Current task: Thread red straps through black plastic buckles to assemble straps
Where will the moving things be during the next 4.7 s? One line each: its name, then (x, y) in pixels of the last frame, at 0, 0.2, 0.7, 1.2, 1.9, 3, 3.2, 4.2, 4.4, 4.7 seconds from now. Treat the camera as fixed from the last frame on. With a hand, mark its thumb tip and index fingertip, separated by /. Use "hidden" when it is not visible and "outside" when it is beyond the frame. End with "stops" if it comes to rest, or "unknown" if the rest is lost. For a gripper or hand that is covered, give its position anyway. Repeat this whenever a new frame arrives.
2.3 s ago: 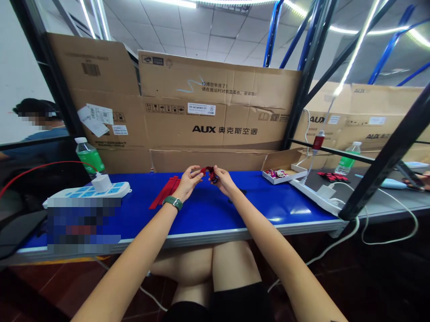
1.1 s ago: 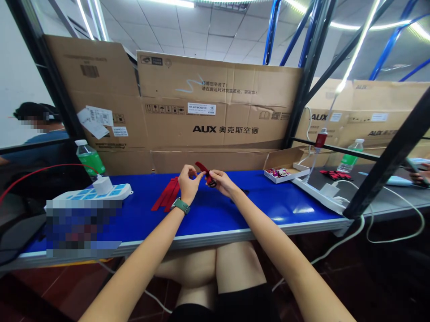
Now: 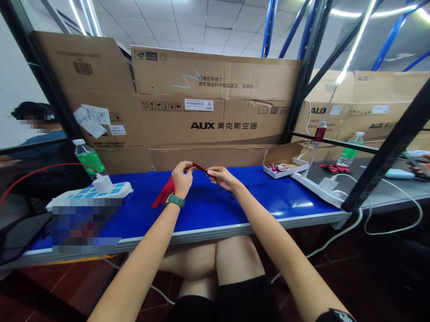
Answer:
red strap with black buckles: (203, 170) (203, 168) (205, 174) (208, 175) (210, 175) (198, 178) (200, 172) (200, 182) (201, 180) (203, 179)
left hand: (195, 167)/(194, 167) (197, 171)/(195, 167) (210, 178)/(208, 172) (209, 181)/(210, 174) (210, 179)/(209, 174) (205, 171)/(205, 170) (202, 171)/(203, 168) (200, 183)/(200, 182) (203, 180)/(201, 181) (201, 178)/(195, 180)
right hand: (209, 173)/(207, 173) (210, 172)/(211, 166) (209, 175)/(208, 170) (211, 181)/(211, 177) (213, 175)/(213, 177) (207, 176)/(205, 171) (210, 172)/(208, 168) (206, 181)/(206, 179) (207, 180)/(206, 179) (209, 179)/(208, 178)

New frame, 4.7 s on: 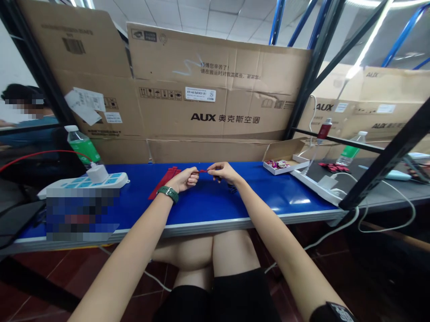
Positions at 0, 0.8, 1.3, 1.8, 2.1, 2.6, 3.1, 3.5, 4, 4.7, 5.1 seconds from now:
red strap with black buckles: (203, 172) (231, 165) (235, 169) stops
red webbing strap: hidden (167, 184) (207, 185) (208, 188) (192, 187) (211, 175) (218, 171) (217, 174) (217, 174) (211, 177) (196, 182)
black plastic buckle: hidden (219, 172) (218, 172) (205, 171) (191, 168) (190, 170) (198, 165) (200, 165) (203, 166) stops
left hand: (200, 171)/(194, 173) (192, 178)/(194, 175) (206, 185)/(207, 184) (205, 172)/(203, 170) (191, 166)/(191, 164) (192, 165)/(190, 165) (199, 167)/(199, 164) (200, 167)/(201, 164) (203, 169)/(203, 168) (204, 171)/(208, 170) (202, 168)/(204, 167)
right hand: (208, 172)/(208, 171) (234, 165)/(234, 161) (220, 175)/(217, 173) (206, 169)/(207, 168) (196, 190)/(191, 184) (202, 172)/(201, 173) (209, 164)/(207, 165) (205, 168)/(204, 171) (205, 169)/(206, 168) unknown

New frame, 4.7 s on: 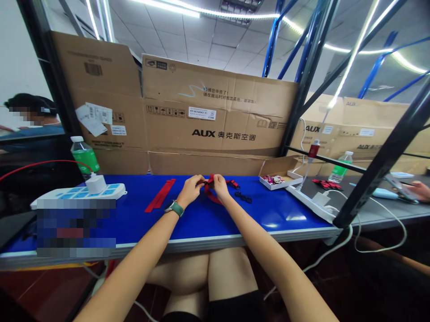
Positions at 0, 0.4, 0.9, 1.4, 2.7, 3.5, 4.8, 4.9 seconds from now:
red webbing strap: (209, 191) (194, 195) (194, 196) (198, 196) (209, 196) (205, 199) (206, 190) (205, 190)
left hand: (203, 185)/(206, 184) (200, 182)/(202, 181) (200, 179)/(202, 179) (199, 180)/(202, 179) (190, 187)/(196, 185) (212, 198)/(212, 194) (208, 189)/(208, 191) (207, 189)/(207, 190)

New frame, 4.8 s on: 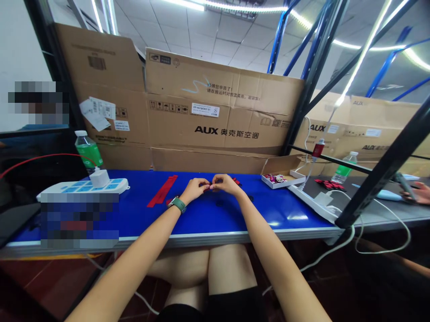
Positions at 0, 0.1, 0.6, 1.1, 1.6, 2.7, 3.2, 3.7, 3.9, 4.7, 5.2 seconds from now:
black plastic buckle: (212, 184) (211, 184) (210, 183) (205, 192) (205, 191) (203, 176) (205, 180) (204, 178) (204, 178) (202, 177) (205, 181)
left hand: (210, 186)/(210, 188) (209, 186)/(209, 187) (213, 189)/(210, 184) (207, 197)/(206, 183) (208, 195)/(208, 192) (202, 178)/(203, 178) (202, 180)/(204, 180) (202, 178)/(203, 177) (203, 179)/(204, 178) (200, 178)/(202, 177) (203, 182)/(206, 181)
right hand: (211, 188)/(214, 185) (210, 187)/(213, 185) (212, 184)/(212, 185) (224, 177)/(225, 175) (219, 177)/(219, 178) (206, 179)/(205, 183) (206, 182)/(206, 186) (206, 180)/(205, 183) (207, 181)/(206, 185) (206, 180)/(203, 183) (208, 183)/(207, 187)

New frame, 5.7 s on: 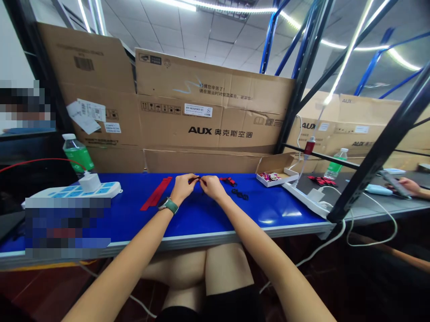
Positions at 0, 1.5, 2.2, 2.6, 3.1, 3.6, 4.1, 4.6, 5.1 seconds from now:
right hand: (201, 181)/(200, 186) (202, 174)/(199, 174) (202, 177)/(203, 177) (201, 177)/(200, 176) (200, 177)/(203, 174) (202, 179)/(209, 177) (201, 182)/(203, 178) (206, 175)/(208, 175) (204, 181)/(203, 178)

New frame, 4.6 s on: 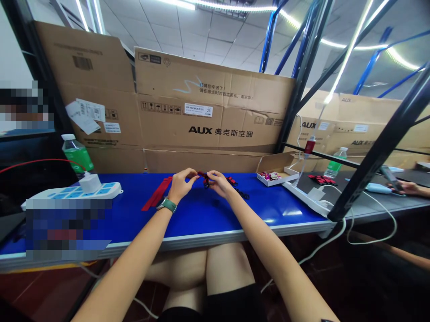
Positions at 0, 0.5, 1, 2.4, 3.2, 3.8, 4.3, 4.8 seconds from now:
red webbing strap: (203, 176) (201, 176) (203, 183) (197, 186) (199, 192) (203, 187) stops
red webbing strap: (160, 192) (160, 192) (160, 192) (160, 192) (160, 192) (160, 192) (160, 193) (194, 188)
left hand: (199, 177)/(198, 177) (194, 175)/(196, 177) (203, 188)/(205, 178) unknown
right hand: (208, 174)/(209, 175) (205, 181)/(204, 178) (205, 177)/(204, 176) (204, 181)/(200, 182) (205, 184)/(203, 184) (214, 186)/(211, 187) (230, 180)/(229, 177) (232, 192)/(233, 187)

